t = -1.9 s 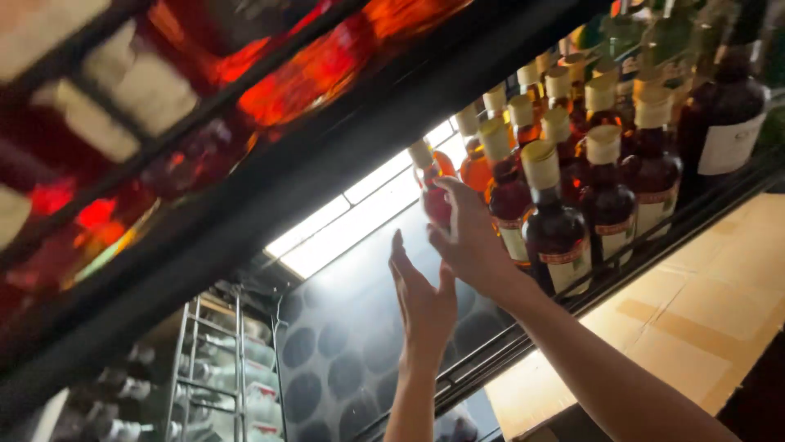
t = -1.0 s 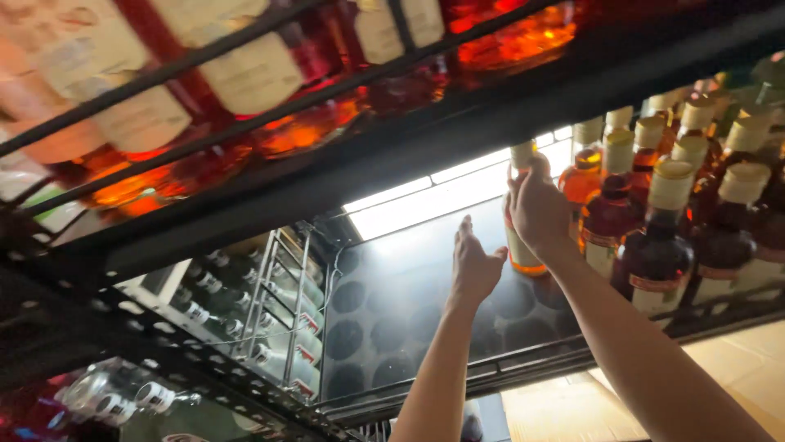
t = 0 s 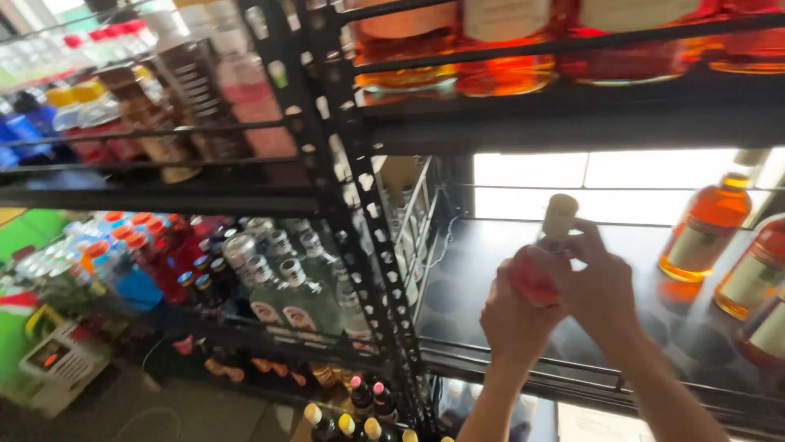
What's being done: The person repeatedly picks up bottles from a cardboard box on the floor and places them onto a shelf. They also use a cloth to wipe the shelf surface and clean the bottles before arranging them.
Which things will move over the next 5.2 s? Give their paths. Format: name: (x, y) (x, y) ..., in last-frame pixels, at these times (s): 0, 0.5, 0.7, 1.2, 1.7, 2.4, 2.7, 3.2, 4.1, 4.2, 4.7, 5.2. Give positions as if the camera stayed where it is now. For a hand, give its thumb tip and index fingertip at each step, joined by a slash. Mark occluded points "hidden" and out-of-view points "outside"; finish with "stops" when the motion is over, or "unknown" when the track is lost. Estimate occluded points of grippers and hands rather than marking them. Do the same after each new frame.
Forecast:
amber liquor bottle with gold cap: (540, 264) (581, 441) outside outside outside outside outside outside stops
amber liquor bottle with gold cap: (705, 227) (705, 227) (705, 227) (705, 227) (705, 227) (705, 227) (705, 227) (705, 227) (705, 227) (682, 252) (685, 253) (696, 251)
left hand: (573, 301)/(523, 262) outside/(545, 420) outside outside outside outside outside outside (693, 361)/(637, 293) (693, 361)/(639, 294) (688, 357)/(640, 297) (690, 358)/(640, 301)
right hand: (539, 253)/(560, 232) (585, 431)/(583, 389) outside outside outside outside outside outside (711, 193)/outside (717, 187)/(774, 167) (729, 184)/(729, 184) (731, 191)/(733, 197)

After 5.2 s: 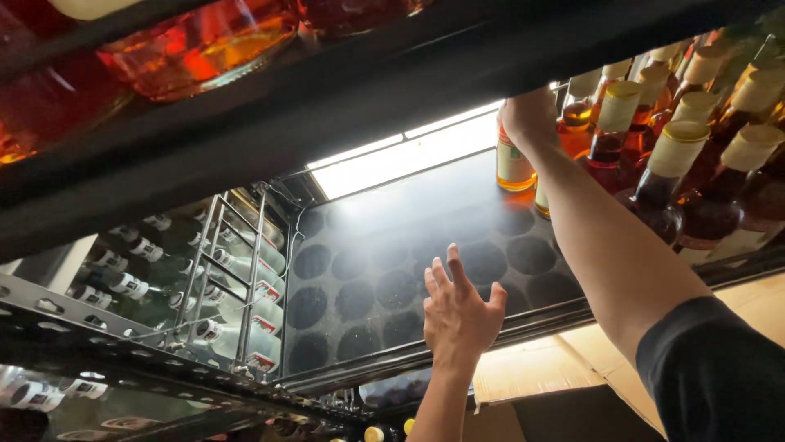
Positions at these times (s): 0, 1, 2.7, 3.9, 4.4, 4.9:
amber liquor bottle with gold cap: (515, 153) (483, 220) (580, 409) outside (455, 419) (455, 420)
left hand: (496, 285)/(447, 245) (498, 292)/(448, 251) outside/(475, 399) outside outside outside
right hand: (504, 98)/(508, 104) (462, 174)/(493, 154) unknown

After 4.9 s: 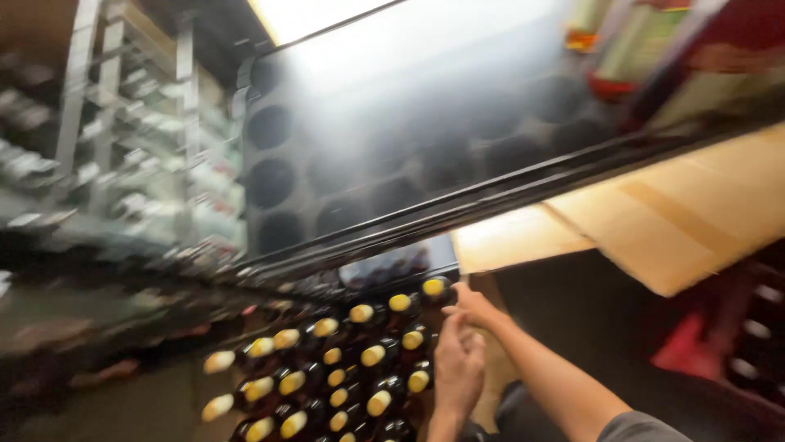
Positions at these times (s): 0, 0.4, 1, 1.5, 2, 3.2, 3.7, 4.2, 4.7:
amber liquor bottle with gold cap: (699, 61) (699, 61) (699, 61) (699, 61) (708, 32) (535, 356) (465, 348) (446, 339) (445, 332)
left hand: (480, 338)/(470, 314) (731, 336)/(733, 292) outside (688, 115)/(658, 38) outside (574, 429)/(519, 328) (487, 380)/(442, 332) (484, 425)/(455, 378) (482, 402)/(461, 359)
right hand: (447, 312)/(455, 287) (541, 318)/(533, 326) (567, 314)/(548, 309) (574, 269)/(558, 261) outside outside/(510, 369) (461, 370)/(459, 354) (442, 354)/(440, 338) (440, 343)/(440, 321)

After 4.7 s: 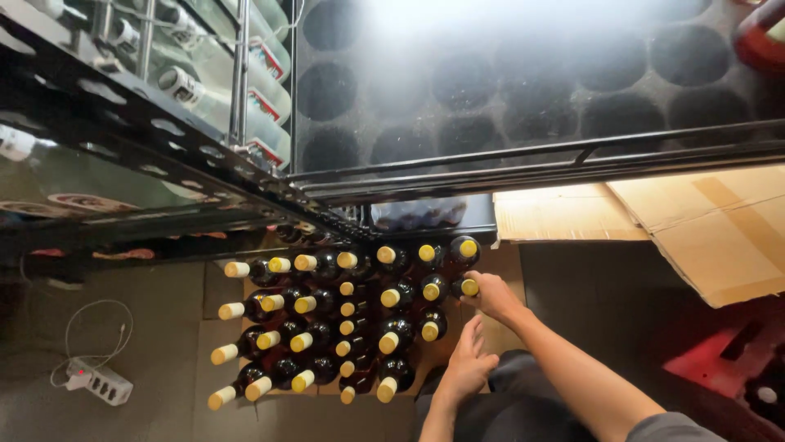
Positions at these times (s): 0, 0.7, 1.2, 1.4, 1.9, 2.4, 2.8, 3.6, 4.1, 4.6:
amber liquor bottle with gold cap: (763, 34) (763, 34) outside outside outside (546, 303) (491, 331) (469, 324) hidden hidden
left hand: (494, 360)/(479, 316) outside outside outside outside (596, 379)/(549, 304) (497, 355)/(489, 338) unknown
right hand: (461, 296)/(465, 276) outside outside outside unknown

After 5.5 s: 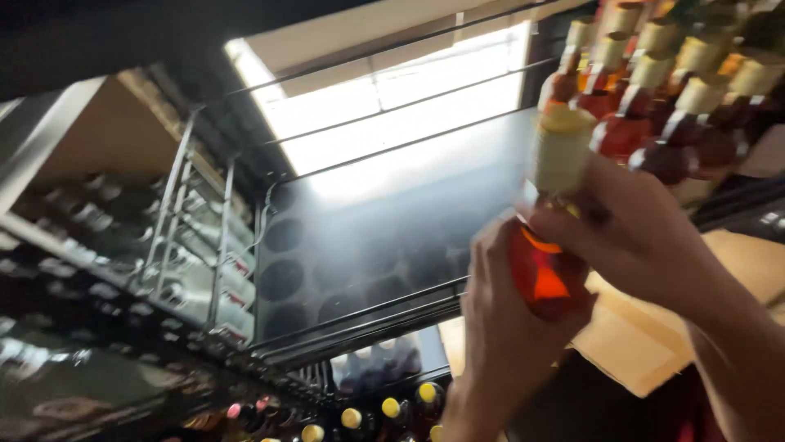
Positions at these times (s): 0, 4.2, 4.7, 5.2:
orange cloth: hidden outside (748, 206) (399, 373)
right hand: (539, 231)/(537, 195) outside unknown

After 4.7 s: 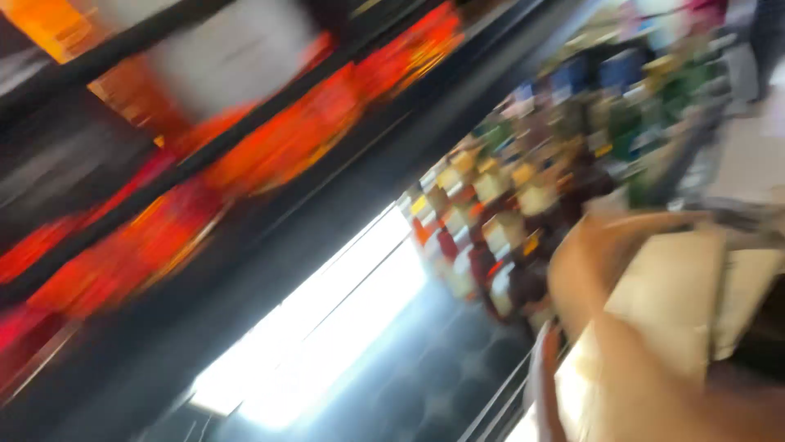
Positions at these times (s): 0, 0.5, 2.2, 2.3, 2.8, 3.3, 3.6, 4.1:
orange cloth: (590, 272) outside outside outside outside outside outside outside

